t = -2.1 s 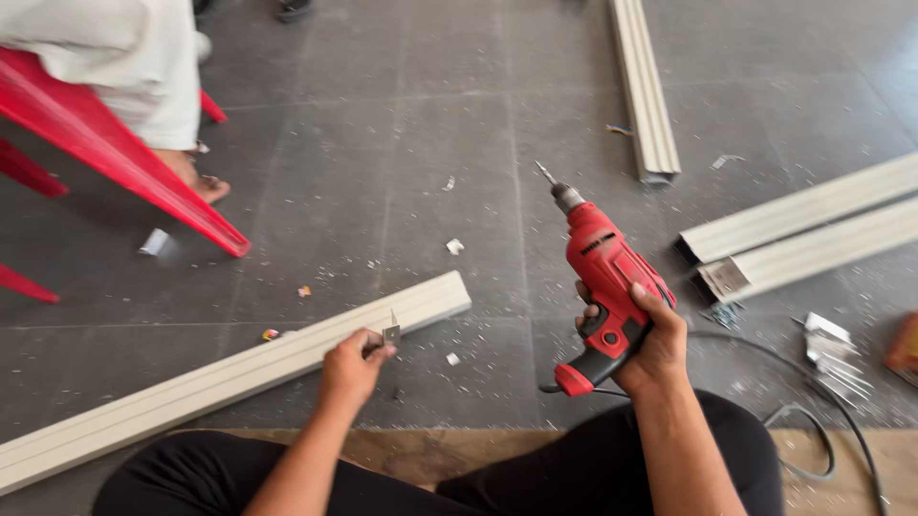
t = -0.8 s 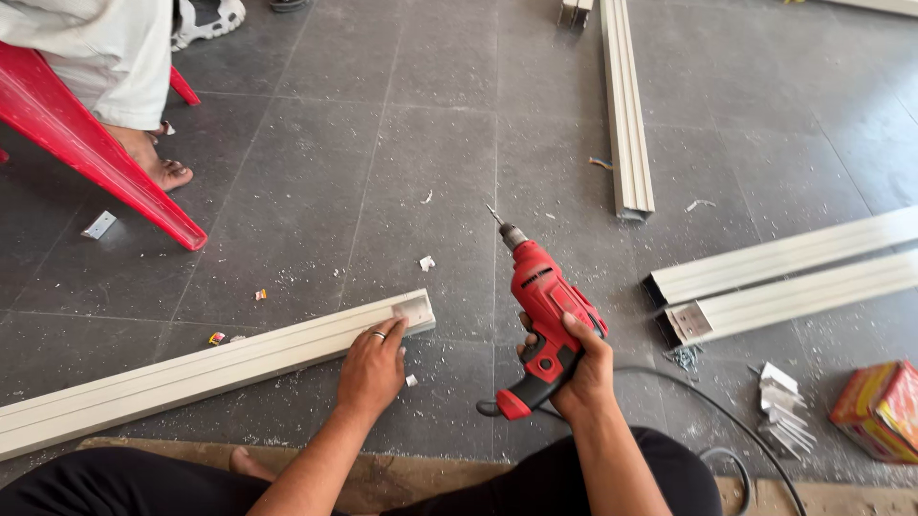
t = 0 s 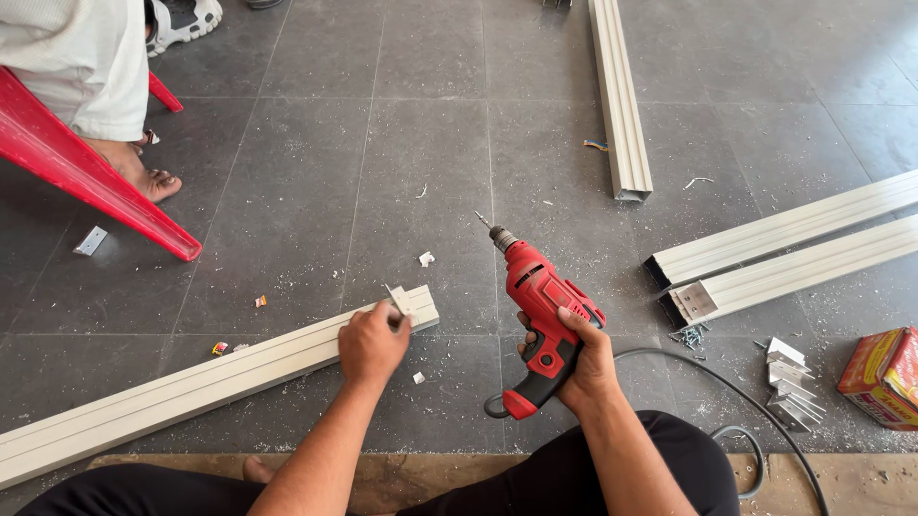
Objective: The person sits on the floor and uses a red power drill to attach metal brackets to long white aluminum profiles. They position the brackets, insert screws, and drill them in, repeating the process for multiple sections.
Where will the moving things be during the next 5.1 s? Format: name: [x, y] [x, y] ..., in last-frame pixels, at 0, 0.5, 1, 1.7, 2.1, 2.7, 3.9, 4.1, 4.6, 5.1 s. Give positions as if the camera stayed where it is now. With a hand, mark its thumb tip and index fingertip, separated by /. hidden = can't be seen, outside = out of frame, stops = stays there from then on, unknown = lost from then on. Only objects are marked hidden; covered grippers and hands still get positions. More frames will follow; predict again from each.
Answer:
red power drill: [545, 305] [526, 311] [512, 309] [508, 310] [509, 309] [507, 311] [496, 296] [471, 294] [450, 290] [436, 290]
small metal L-bracket: [400, 302] [404, 312] [416, 334] [421, 332] [420, 330] [420, 332] stops
left hand: [409, 319]/[396, 320] [425, 335]/[392, 294] [437, 351]/[400, 314] [430, 357]/[407, 309] stops
right hand: [561, 309]/[538, 298] [544, 314]/[525, 303] [528, 314]/[515, 302] [524, 318]/[511, 303] [524, 317]/[512, 304] [522, 320]/[509, 304] [482, 312]/[499, 288] [441, 312]/[463, 280] [428, 309]/[441, 277] [412, 311]/[428, 276]

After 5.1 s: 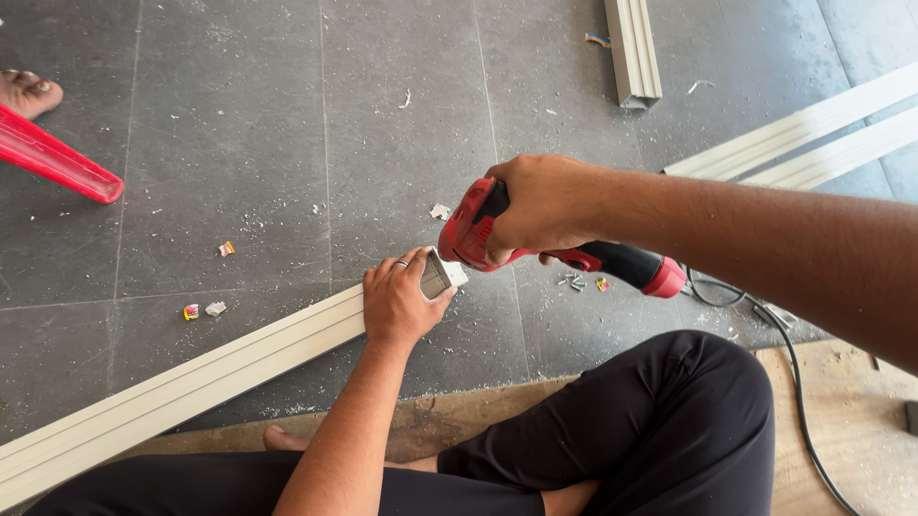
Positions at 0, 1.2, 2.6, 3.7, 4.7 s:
red power drill: [516, 234] [499, 231] [499, 229] [682, 213] [623, 239]
single small screw: hidden hidden hidden [567, 230] [449, 164]
left hand: [451, 292]/[424, 250] [452, 293]/[426, 250] [445, 293]/[424, 241] [541, 259]/[538, 238] [437, 170]/[441, 162]
right hand: [500, 262]/[493, 213] [514, 261]/[486, 218] [506, 259]/[498, 216] [718, 206]/[675, 194] [653, 238]/[609, 229]

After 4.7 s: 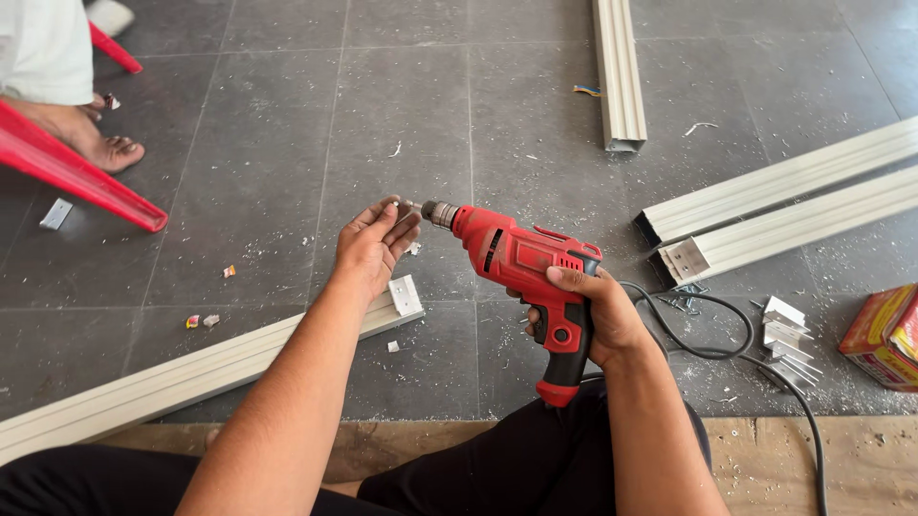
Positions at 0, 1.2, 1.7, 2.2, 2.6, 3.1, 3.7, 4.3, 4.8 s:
red power drill: [534, 272] [448, 297] [368, 264] [348, 266] [359, 270] [354, 266] [352, 267] [361, 280] [424, 282]
single small screw: [402, 202] [384, 283] hidden hidden hidden hidden hidden hidden hidden
left hand: [391, 207]/[399, 201] [393, 300]/[407, 282] [410, 321]/[413, 289] [420, 316]/[395, 264] [420, 313]/[396, 269] [416, 314]/[394, 269] [419, 316]/[396, 270] [412, 318]/[393, 265] [407, 329]/[382, 269]
right hand: [554, 271]/[529, 263] [474, 315]/[491, 276] [394, 279]/[426, 244] [378, 293]/[399, 250] [390, 300]/[402, 255] [391, 294]/[399, 253] [401, 293]/[403, 252] [389, 294]/[413, 284] [422, 297]/[429, 269]

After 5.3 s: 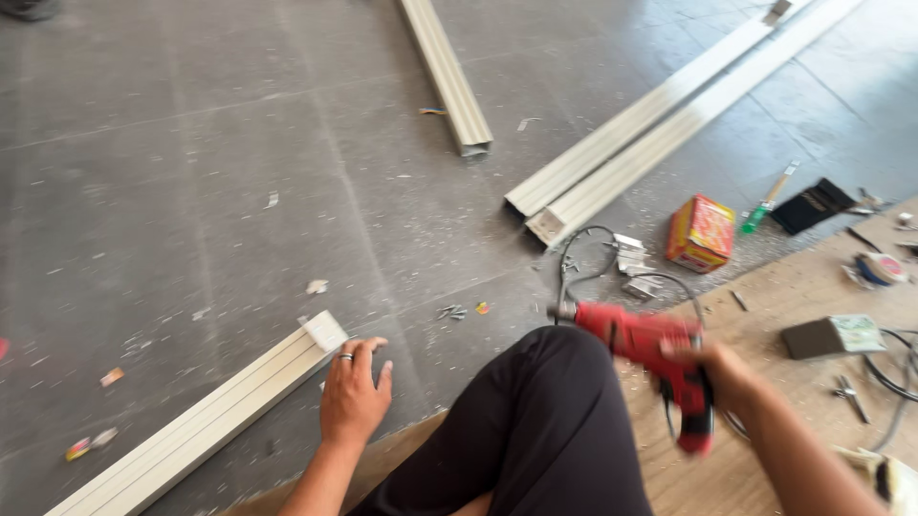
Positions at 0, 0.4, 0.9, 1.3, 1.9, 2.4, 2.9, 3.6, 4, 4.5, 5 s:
red power drill: [648, 348] [663, 429] [668, 408] stops
bunch of small screws: [453, 311] [453, 311] [453, 311] [439, 316] [441, 312] [453, 279] [626, 295] [856, 464] [843, 456] hidden hidden
left hand: [388, 364]/[378, 340] [450, 338]/[439, 307] [451, 326]/[442, 298] [424, 309]/[424, 307] [419, 312]/[412, 314] [447, 273]/[437, 268] [490, 266]/[489, 264] [648, 307]/[645, 309] [649, 307]/[646, 307] [646, 306]/[644, 307] [616, 297]/[620, 293]
right hand: [658, 346]/[639, 337] [681, 425]/[675, 433] [483, 304]/[482, 280] [448, 321]/[449, 309] [445, 319]/[446, 314] [457, 262]/[438, 271] [630, 275]/[620, 277] [857, 469]/[849, 458] [842, 457]/[838, 448] [843, 451]/[844, 448] [665, 414]/[674, 368]

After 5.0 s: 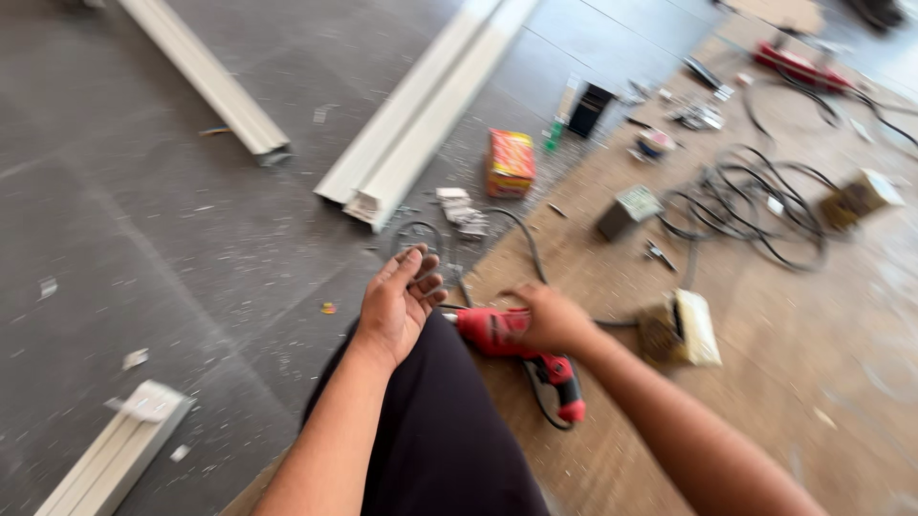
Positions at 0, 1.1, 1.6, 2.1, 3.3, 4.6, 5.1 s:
red power drill: [514, 335] [483, 344] stops
small metal L-bracket: [149, 401] [149, 401] [165, 311] [249, 187] [264, 171] [254, 149] hidden
long white aluminum profile: [112, 462] outside [19, 503] [88, 419] outside outside outside
left hand: [409, 257]/[418, 251] outside outside outside outside outside outside
right hand: [512, 339]/[509, 295] [171, 408]/[138, 355] [206, 337]/[161, 318] [280, 273]/[269, 225] [246, 353]/[224, 309] [226, 364]/[222, 322] [124, 465]/[52, 429]

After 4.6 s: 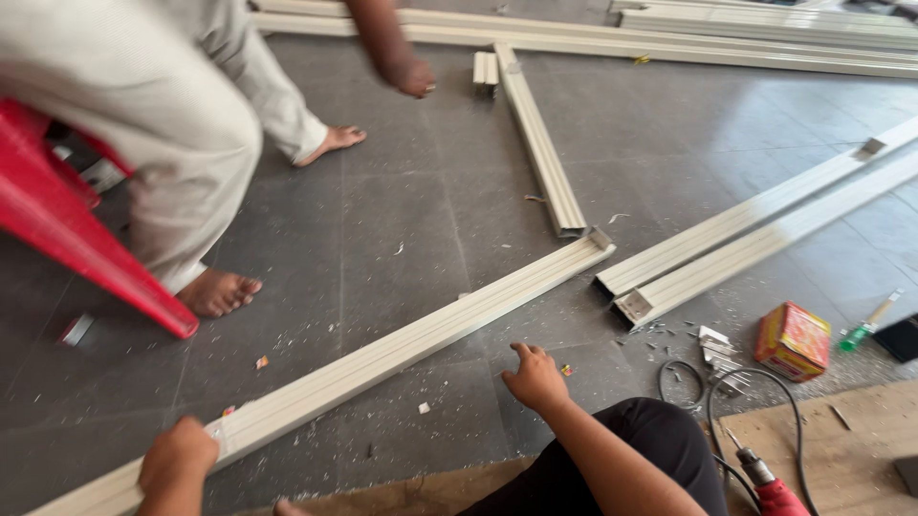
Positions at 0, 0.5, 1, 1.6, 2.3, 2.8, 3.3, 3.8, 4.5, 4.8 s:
small metal L-bracket: [600, 239] hidden hidden [598, 246] [627, 257] hidden hidden hidden hidden hidden
long white aluminum profile: [308, 397] [239, 450] [239, 439] [298, 421] [325, 400] [230, 464] [211, 460] [222, 475] [325, 415] [331, 410]
left hand: [211, 439]/[195, 433] [246, 426]/[251, 427] [220, 406]/[224, 408] [225, 437]/[220, 446] [210, 490]/[207, 492] [246, 480]/[236, 479] [261, 455]/[249, 453] [262, 442]/[260, 442] [280, 469]/[247, 433] [296, 485]/[278, 464]
right hand: [503, 374]/[513, 343] [414, 398]/[397, 347] [416, 380]/[395, 346] [408, 390]/[390, 352] [409, 371]/[398, 354] [417, 376]/[415, 357] [418, 385]/[418, 353] [443, 395]/[431, 349] [477, 358]/[470, 320] [374, 407]/[351, 370]

